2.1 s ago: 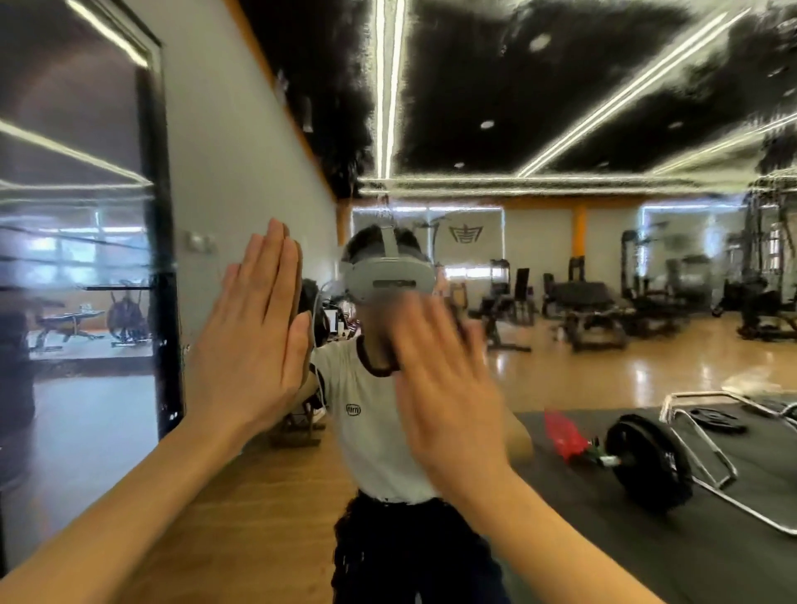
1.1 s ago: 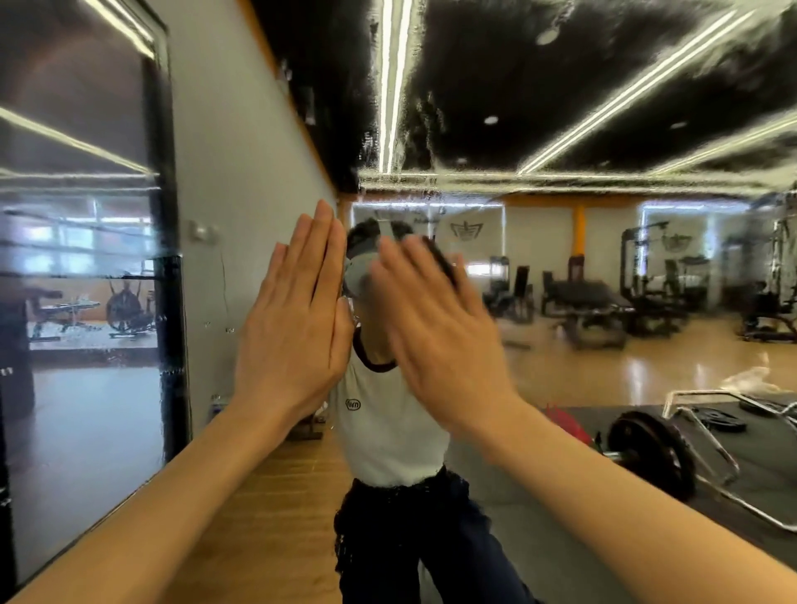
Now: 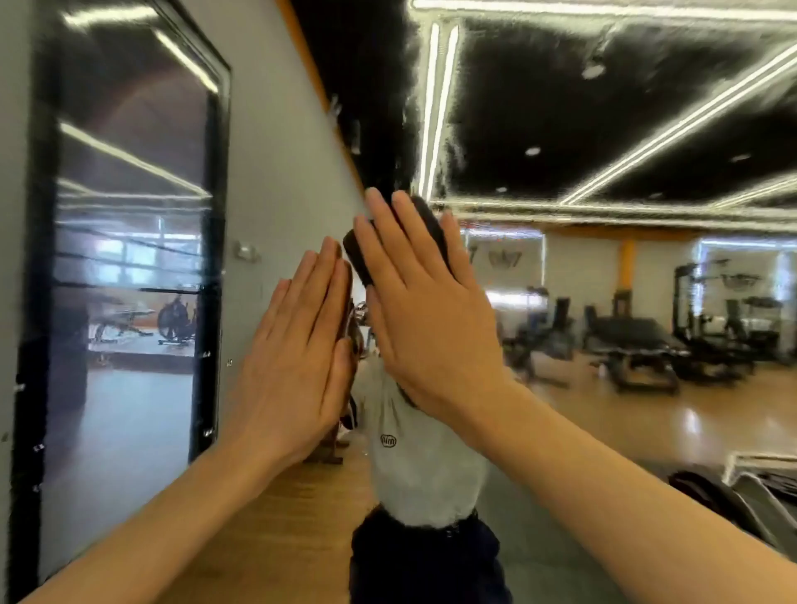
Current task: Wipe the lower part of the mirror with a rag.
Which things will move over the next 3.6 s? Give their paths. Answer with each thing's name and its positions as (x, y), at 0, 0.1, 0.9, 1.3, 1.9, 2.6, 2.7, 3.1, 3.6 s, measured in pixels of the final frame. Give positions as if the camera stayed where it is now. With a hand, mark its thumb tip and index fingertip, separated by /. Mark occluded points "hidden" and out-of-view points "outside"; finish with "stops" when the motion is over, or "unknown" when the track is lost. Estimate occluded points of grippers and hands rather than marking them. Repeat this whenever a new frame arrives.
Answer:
dark folded rag: (396, 239) (414, 242) (541, 212) (353, 155) (349, 154) (525, 182) (494, 171) (401, 210) (274, 238)
left hand: (344, 326)/(336, 253) (346, 330)/(338, 254) (228, 303)/(221, 227) (174, 303)/(169, 231) (171, 308)/(161, 227) (169, 306)/(160, 226) (167, 306)/(159, 225) (164, 304)/(157, 226) (159, 303)/(156, 224)
right hand: (376, 281)/(373, 210) (401, 282)/(394, 211) (513, 237)/(534, 167) (333, 193)/(333, 125) (321, 183)/(322, 107) (511, 181)/(571, 125) (477, 173)/(548, 124) (387, 222)/(419, 154) (268, 260)/(285, 193)

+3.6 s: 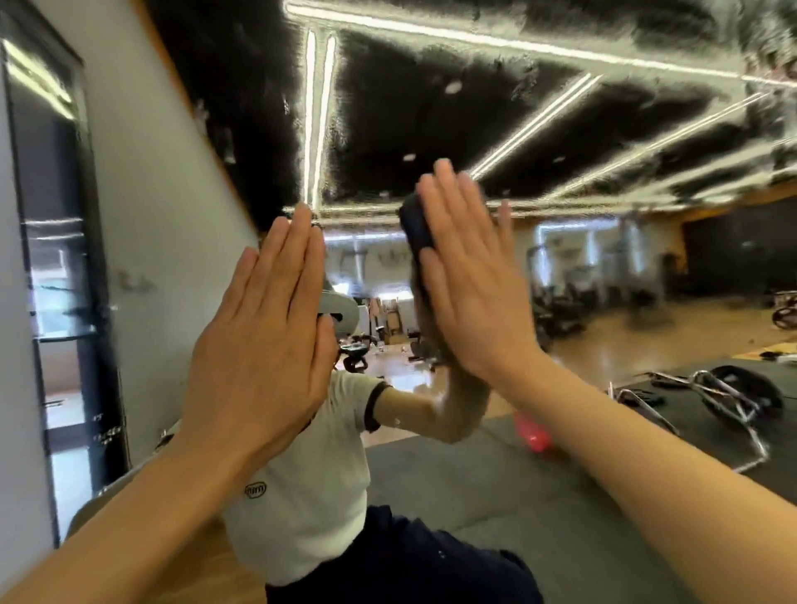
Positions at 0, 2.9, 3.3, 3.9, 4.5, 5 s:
dark folded rag: (430, 224) (277, 303) (423, 278) (286, 229) (172, 170) (158, 119)
left hand: (325, 303)/(306, 220) (148, 374)/(122, 289) (150, 374)/(122, 286) (85, 344)/(59, 256) (95, 344)/(70, 256) (92, 349)/(56, 252)
right hand: (433, 244)/(435, 181) (245, 356)/(250, 270) (410, 302)/(436, 235) (292, 253)/(312, 168) (139, 201)/(157, 115) (128, 145)/(130, 54)

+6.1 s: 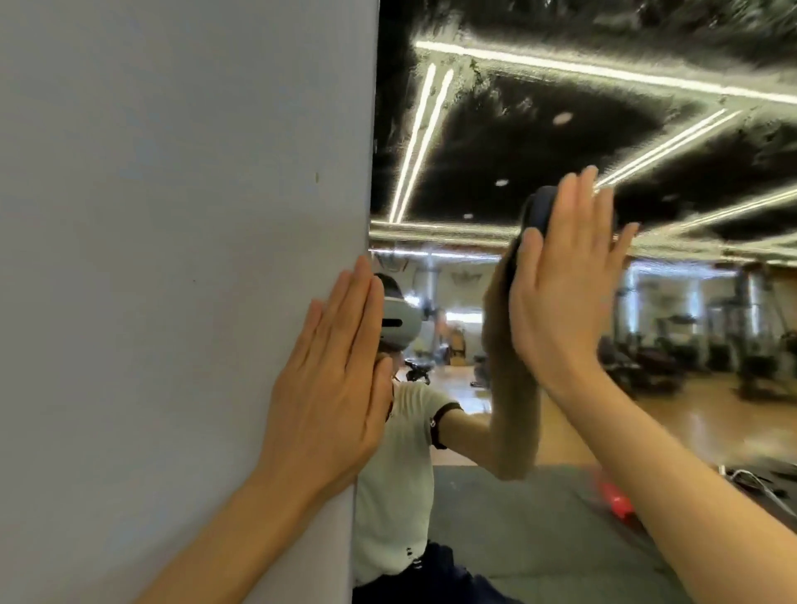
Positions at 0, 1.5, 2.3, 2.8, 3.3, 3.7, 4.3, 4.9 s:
dark folded rag: (554, 222) (591, 285) (419, 355) (409, 433) (407, 460) (399, 520) (406, 391) (402, 424)
left hand: (383, 349)/(369, 274) (349, 427)/(350, 356) (349, 426)/(345, 352) (339, 427)/(330, 351) (332, 422)/(337, 351) (324, 420)/(336, 354) (333, 422)/(332, 350) (350, 426)/(337, 351)
right hand: (542, 230)/(578, 177) (592, 296)/(625, 243) (394, 380)/(412, 310) (389, 465)/(378, 397) (387, 482)/(378, 412) (382, 551)/(369, 476) (375, 416)/(385, 346) (364, 450)/(385, 379)

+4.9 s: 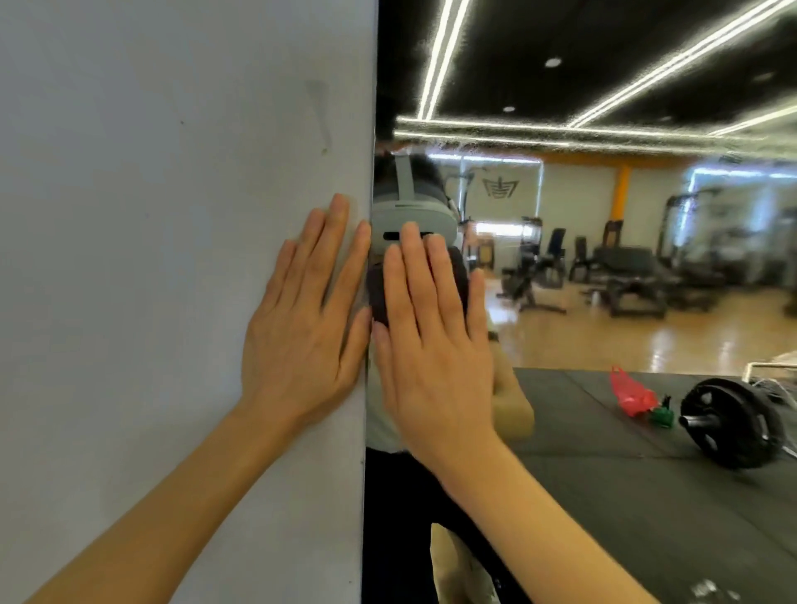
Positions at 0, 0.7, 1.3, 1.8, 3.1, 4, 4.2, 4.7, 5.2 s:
dark folded rag: (417, 286) (525, 338) (440, 354) (527, 342) (771, 299) (615, 175) outside outside outside
left hand: (363, 287)/(348, 210) (352, 287)/(346, 211) (349, 285)/(347, 213) (443, 327)/(441, 255) (460, 326)/(450, 248) (507, 300)/(494, 227) (513, 302)/(497, 227) (515, 300)/(504, 224) (640, 303)/(658, 216)
right hand: (379, 312)/(399, 239) (509, 347)/(549, 288) (428, 379)/(436, 314) (505, 365)/(512, 304) (786, 292)/outside (605, 195)/(615, 124) outside outside (796, 362)/outside

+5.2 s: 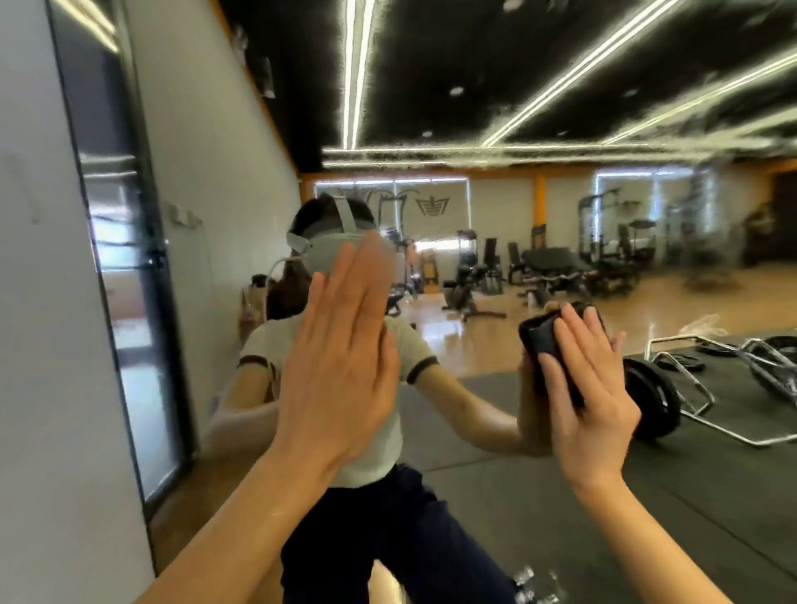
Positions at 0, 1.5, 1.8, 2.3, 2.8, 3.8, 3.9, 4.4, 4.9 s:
dark folded rag: (557, 345) (603, 243) (451, 229) (496, 257) (570, 283) (681, 286) (579, 284) (627, 252) (674, 221)
left hand: (384, 323)/(374, 245) (383, 314)/(374, 246) (383, 314)/(371, 248) (389, 314)/(372, 246) (482, 308)/(494, 241) (509, 312)/(497, 245) (509, 312)/(497, 245) (537, 315)/(536, 238) (587, 303)/(575, 231)
right hand: (546, 352)/(561, 316) (608, 247)/(630, 202) (442, 257)/(440, 205) (479, 283)/(486, 231) (553, 301)/(580, 250) (678, 297)/(709, 254) (561, 314)/(569, 258) (615, 274)/(635, 217) (654, 234)/(680, 182)

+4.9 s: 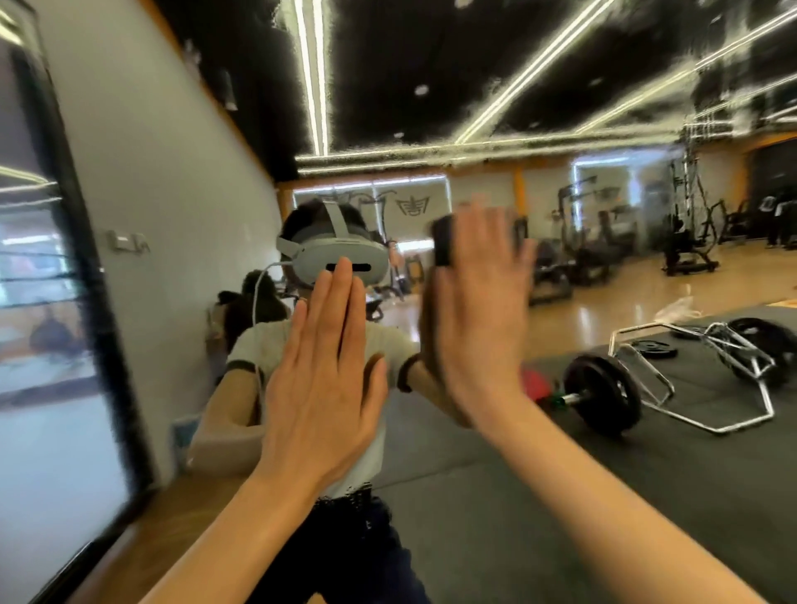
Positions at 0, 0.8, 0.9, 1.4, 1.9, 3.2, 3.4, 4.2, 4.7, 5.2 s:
dark folded rag: (471, 245) (505, 277) (595, 276) (591, 310) (592, 284) (651, 268) (656, 409) (607, 285) (629, 446) (627, 450)
left hand: (377, 346)/(347, 268) (379, 345)/(346, 267) (378, 345)/(345, 268) (410, 353)/(396, 274) (448, 360)/(431, 280) (449, 352)/(427, 278) (448, 353)/(427, 278) (448, 355)/(427, 278) (451, 358)/(429, 278) (461, 366)/(433, 282)
right hand: (454, 261)/(469, 202) (501, 293)/(506, 238) (599, 282)/(625, 235) (594, 318)/(617, 271) (598, 293)/(615, 243) (655, 275)/(674, 228) (650, 426)/(663, 376) (614, 295)/(621, 243) (625, 469)/(625, 419) (620, 468)/(640, 418)

